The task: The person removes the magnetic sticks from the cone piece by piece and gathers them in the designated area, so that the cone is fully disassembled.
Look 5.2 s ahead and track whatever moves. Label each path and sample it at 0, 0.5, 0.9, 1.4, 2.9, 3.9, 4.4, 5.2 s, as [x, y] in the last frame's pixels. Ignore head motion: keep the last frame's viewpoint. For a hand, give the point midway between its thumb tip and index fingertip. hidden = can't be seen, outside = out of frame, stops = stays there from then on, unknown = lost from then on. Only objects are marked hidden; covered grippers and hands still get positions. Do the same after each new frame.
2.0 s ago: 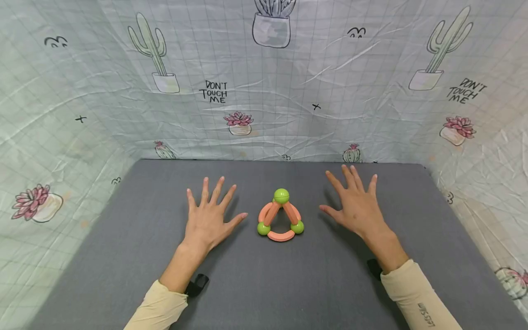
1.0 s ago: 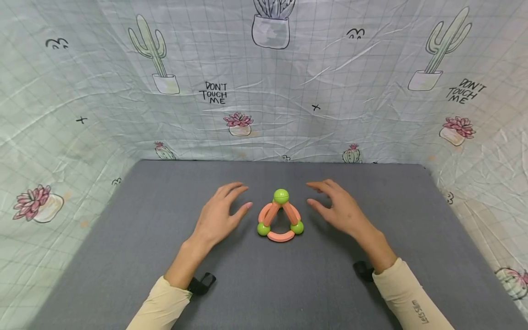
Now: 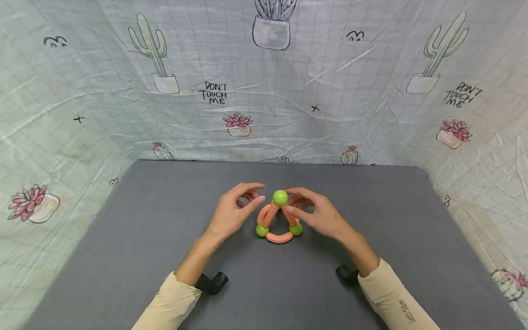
left hand: [263, 194] [270, 197] [275, 198] [278, 197] [282, 200] [283, 199] [285, 201] [277, 197]

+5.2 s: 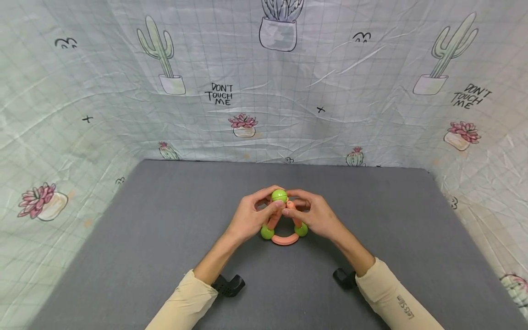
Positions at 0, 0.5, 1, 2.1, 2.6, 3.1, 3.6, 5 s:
green magnetic ball: [280, 196] [268, 193] [257, 191] [234, 191] [224, 190] [217, 190] stops
left hand: [282, 198] [270, 193] [258, 190] [234, 191] [224, 190] [216, 191] [212, 193] [222, 189]

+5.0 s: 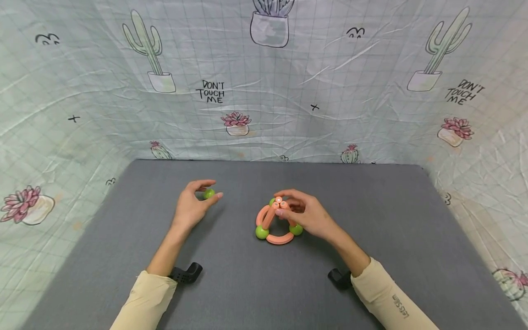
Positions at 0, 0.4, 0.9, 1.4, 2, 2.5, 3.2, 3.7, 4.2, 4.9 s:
straight orange magnetic stick: [270, 216] [270, 216] [270, 216] [270, 216] [269, 213] [262, 213] [246, 218] [239, 227] [238, 232] [242, 234]
left hand: [215, 189] [230, 194] [252, 207] [262, 211] [268, 213] [263, 213] [250, 216] [242, 224] [242, 230] [247, 229]

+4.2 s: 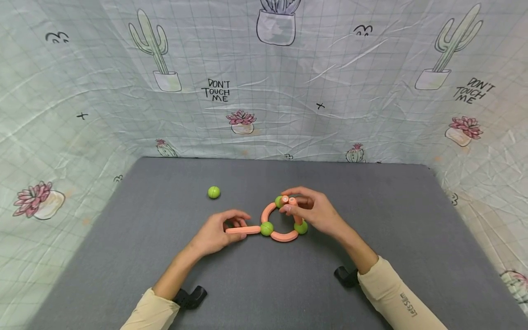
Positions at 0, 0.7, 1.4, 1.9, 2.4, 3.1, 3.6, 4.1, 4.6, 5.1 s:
straight orange magnetic stick: [243, 230] [247, 233] [229, 232] stops
straight orange magnetic stick: [296, 212] [297, 212] [297, 213] [299, 213] [300, 212] [301, 209] [303, 209] [305, 211] [308, 212] [315, 214]
straight orange magnetic stick: [284, 199] [284, 199] [284, 199] [284, 199] [285, 200] [284, 204] [284, 214] [284, 219] stops
left hand: [247, 229] [251, 227] [266, 204] [276, 200] [284, 201] [282, 207] [282, 218] [283, 225] stops
right hand: [283, 201] [283, 201] [284, 203] [286, 203] [288, 203] [292, 200] [297, 202] [300, 206] [304, 208] [316, 210]

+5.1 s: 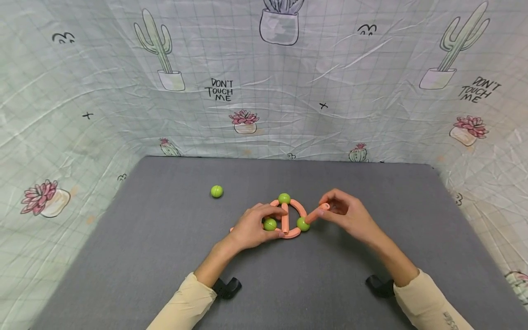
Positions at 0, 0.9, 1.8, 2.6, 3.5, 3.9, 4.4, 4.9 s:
straight orange magnetic stick: [317, 214] [327, 223] [327, 231] stops
straight orange magnetic stick: [285, 217] [284, 217] [285, 218] [285, 218] [283, 217] [282, 215] [276, 211] [268, 204]
left hand: [284, 225] [283, 225] [284, 226] [289, 227] [285, 219] [282, 217] [279, 214] [269, 205]
right hand: [318, 209] [332, 224] [328, 225] [302, 207] [283, 201] stops

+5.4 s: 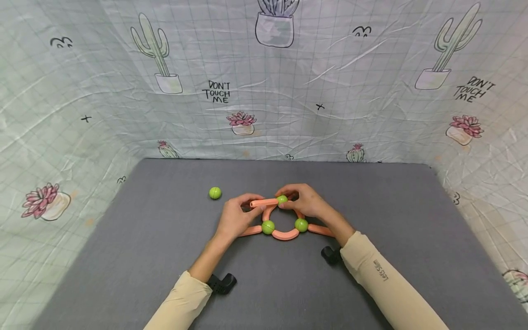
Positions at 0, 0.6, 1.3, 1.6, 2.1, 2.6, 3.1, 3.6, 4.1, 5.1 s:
straight orange magnetic stick: [264, 203] [257, 201] [242, 199] [234, 202] [222, 206] [213, 205] [212, 207] stops
left hand: [263, 203] [254, 200] [239, 199] [229, 200] [216, 203] [207, 205] [206, 208] [206, 209] [206, 206] [237, 222]
right hand: [276, 202] [277, 200] [277, 200] [277, 201] [277, 201] [277, 201] [277, 201] [277, 201] [280, 197] [269, 219]

